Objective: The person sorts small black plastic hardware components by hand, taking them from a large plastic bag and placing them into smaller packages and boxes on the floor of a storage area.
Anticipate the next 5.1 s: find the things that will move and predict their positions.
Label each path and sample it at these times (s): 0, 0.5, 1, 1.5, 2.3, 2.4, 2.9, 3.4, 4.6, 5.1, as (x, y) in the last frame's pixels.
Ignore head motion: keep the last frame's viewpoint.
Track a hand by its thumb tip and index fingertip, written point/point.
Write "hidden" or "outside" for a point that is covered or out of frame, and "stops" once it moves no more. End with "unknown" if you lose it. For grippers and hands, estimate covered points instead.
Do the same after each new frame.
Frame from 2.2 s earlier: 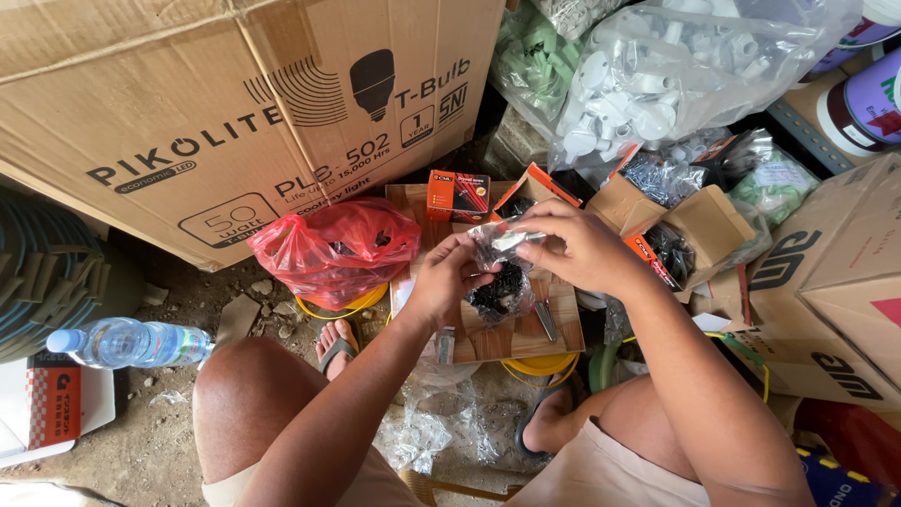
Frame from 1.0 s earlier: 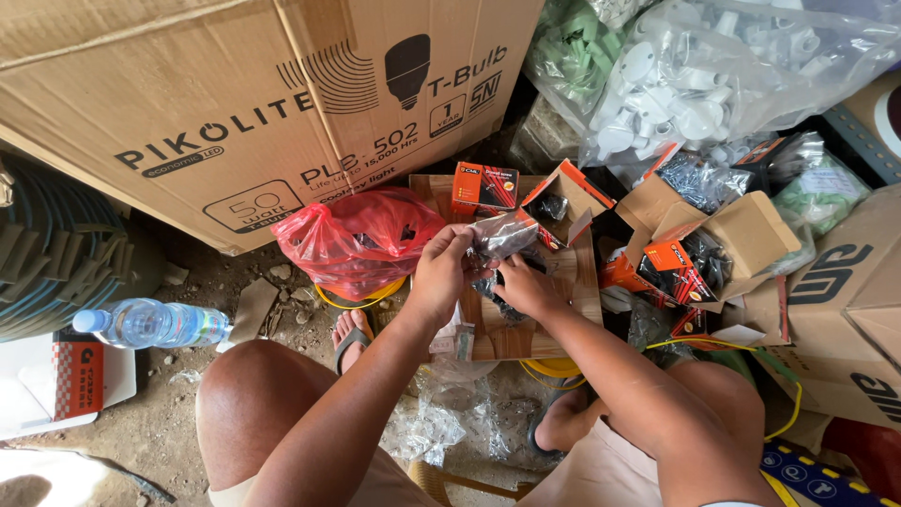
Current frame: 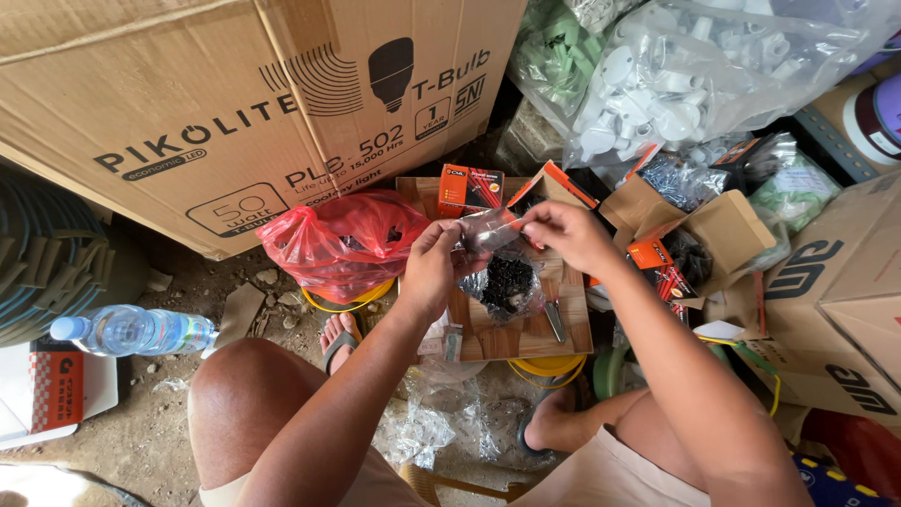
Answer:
small clear plastic bag of black parts: (487, 234) (510, 246) (510, 241) (507, 244) (497, 238) (495, 235) (493, 235) (491, 237) (498, 232) (499, 238)
left hand: (456, 225)/(467, 228) (475, 233)/(488, 238) (477, 234)/(490, 236) (481, 234)/(493, 237) (464, 227)/(476, 229) (462, 229)/(473, 231) (459, 230)/(469, 232) (458, 230)/(467, 233) (467, 227)/(478, 229) (474, 229)/(485, 231)
right hand: (528, 230)/(523, 225) (559, 234)/(547, 237) (558, 226)/(547, 223) (546, 229)/(535, 225) (528, 246)/(527, 246) (522, 258)/(523, 264) (501, 285)/(506, 255) (514, 272)/(514, 275) (539, 225)/(537, 214) (531, 228)/(527, 219)

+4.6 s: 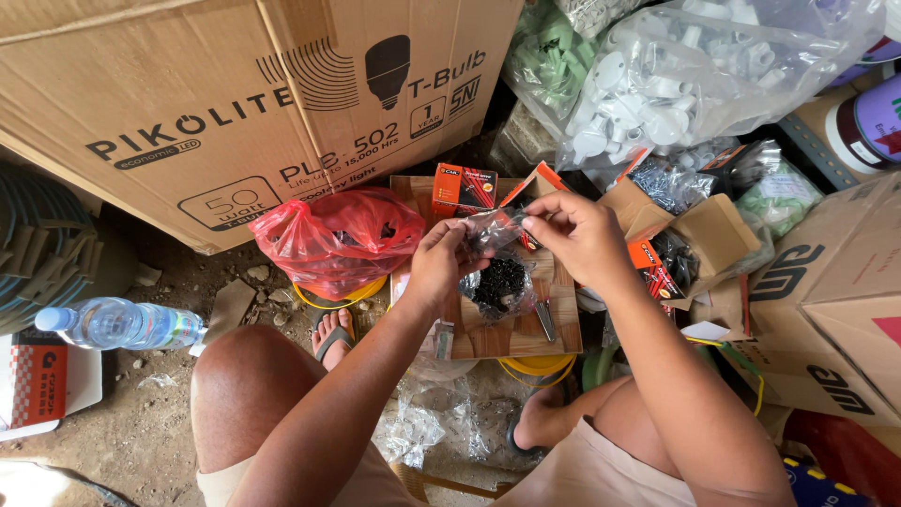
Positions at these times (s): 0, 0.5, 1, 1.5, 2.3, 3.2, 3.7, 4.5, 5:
small clear plastic bag of black parts: (491, 231) (492, 236) (491, 232) (489, 231) (482, 233) (481, 233) (488, 231) (490, 240) (472, 227)
left hand: (461, 226)/(472, 228) (467, 228)/(478, 230) (462, 225)/(472, 228) (457, 223)/(469, 224) (451, 227)/(462, 228) (449, 224)/(460, 224) (458, 223)/(470, 223) (466, 229)/(477, 230) (444, 217)/(456, 218)
right hand: (531, 224)/(529, 213) (524, 226)/(520, 217) (546, 206)/(546, 202) (498, 275)/(502, 277) (465, 283)/(473, 264) (497, 270)/(495, 262) (545, 219)/(548, 203) (524, 227)/(507, 209) (532, 227)/(522, 223)

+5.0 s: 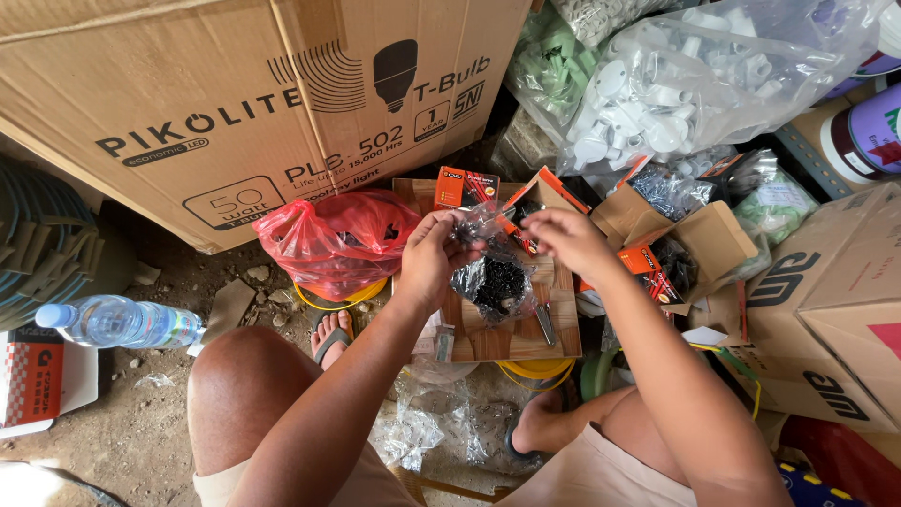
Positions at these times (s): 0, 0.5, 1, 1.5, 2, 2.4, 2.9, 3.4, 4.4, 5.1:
small clear plastic bag of black parts: (476, 228) (482, 229) (484, 228) (482, 229) (493, 233) (489, 235) (494, 233) (506, 240) (501, 250) (494, 251)
left hand: (448, 218)/(460, 219) (453, 221)/(467, 222) (454, 220)/(467, 222) (452, 219)/(464, 220) (462, 222)/(474, 224) (460, 222)/(472, 224) (467, 224)/(482, 220) (482, 233)/(501, 224) (477, 236)/(495, 233) (474, 234)/(492, 230)
right hand: (535, 230)/(525, 225) (488, 305)/(498, 306) (485, 306)/(489, 306) (507, 273)/(503, 277) (521, 224)/(524, 223) (520, 229)/(523, 225) (516, 239)/(516, 227) (534, 234)/(524, 236) (517, 252)/(515, 253) (511, 259)/(502, 247)

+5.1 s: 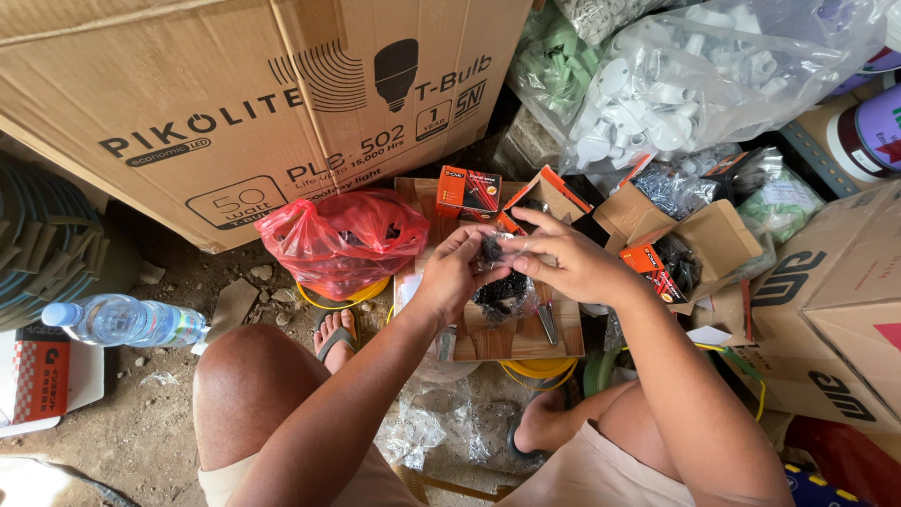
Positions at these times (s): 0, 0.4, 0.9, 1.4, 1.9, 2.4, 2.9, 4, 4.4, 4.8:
small clear plastic bag of black parts: (496, 251) (503, 247) (508, 269) (502, 244) (488, 238) (485, 239) (482, 240) (511, 253) (517, 260) (506, 253)
left hand: (475, 234)/(493, 229) (477, 239)/(483, 238) (508, 297)/(517, 268) (496, 267)/(503, 241) (472, 258)/(488, 234) (473, 257)/(487, 236) (471, 258)/(483, 236) (496, 273)/(509, 255) (501, 282)/(522, 261) (491, 267)/(511, 241)
right hand: (512, 259)/(503, 247) (523, 236)/(515, 238) (521, 245)/(521, 260) (504, 276)/(522, 279) (476, 303)/(482, 285) (475, 284)/(480, 289) (472, 278)/(475, 275) (544, 226)/(541, 218) (537, 238)/(525, 232) (534, 245)/(530, 243)

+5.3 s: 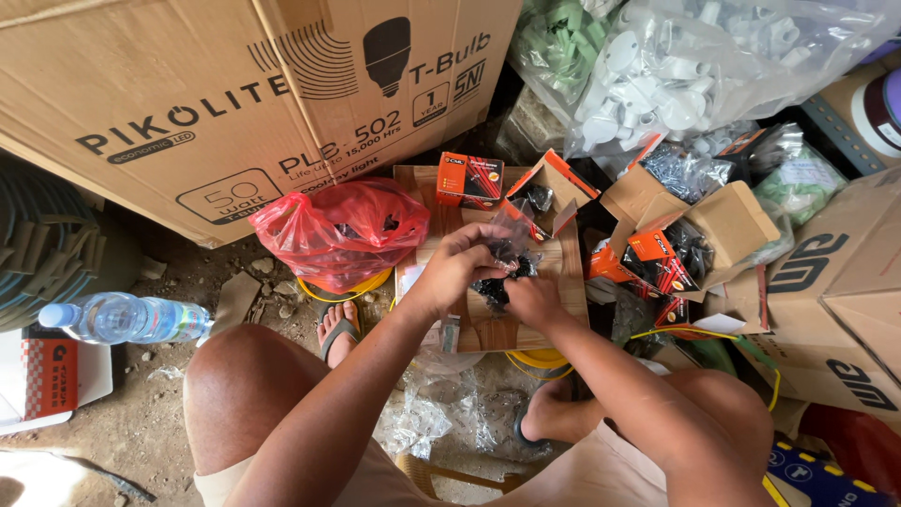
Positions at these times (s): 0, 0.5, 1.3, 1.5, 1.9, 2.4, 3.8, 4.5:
left hand: (494, 260)/(510, 235) (495, 260)/(510, 238) (499, 264)/(516, 243) (503, 270)/(522, 249) (496, 270)/(524, 239) (501, 257)/(518, 225) (482, 226)/(496, 222) (490, 246)/(502, 223)
right hand: (507, 307)/(511, 294) (517, 291)/(511, 287) (548, 214)/(547, 205) (536, 235)/(534, 228) (556, 206)/(541, 201) (521, 273)/(532, 271) (487, 288)/(493, 285) (515, 261)/(524, 257)

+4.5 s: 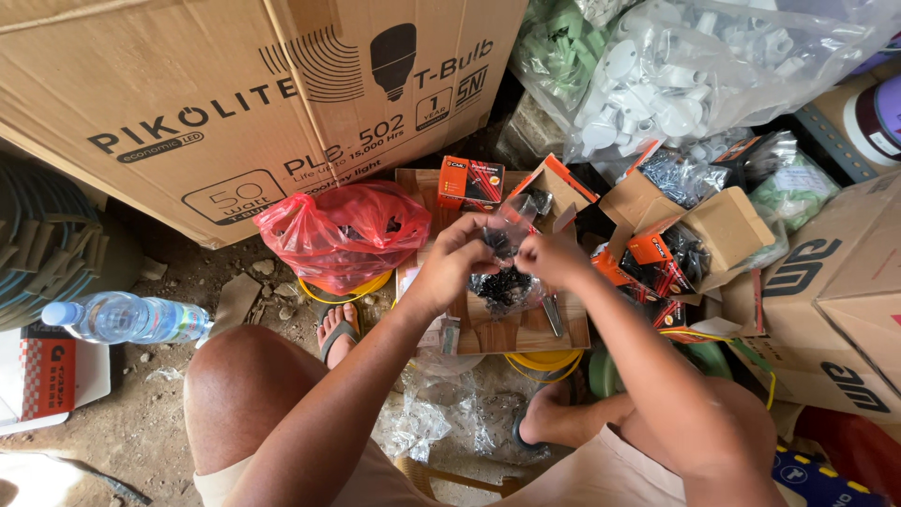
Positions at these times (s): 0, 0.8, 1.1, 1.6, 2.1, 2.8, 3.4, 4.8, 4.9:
left hand: (492, 246)/(503, 224) (502, 266)/(518, 238) (493, 260)/(512, 232) (495, 259)/(510, 233) (487, 260)/(502, 235) (489, 256)/(503, 231) (496, 264)/(513, 238) stops
right hand: (515, 263)/(524, 259) (547, 225)/(539, 228) (550, 214)/(547, 212) (514, 267)/(518, 270) (499, 260)/(507, 269) (521, 252)/(525, 251) (549, 226)/(550, 215) (504, 295)/(514, 296) (500, 303)/(511, 299)

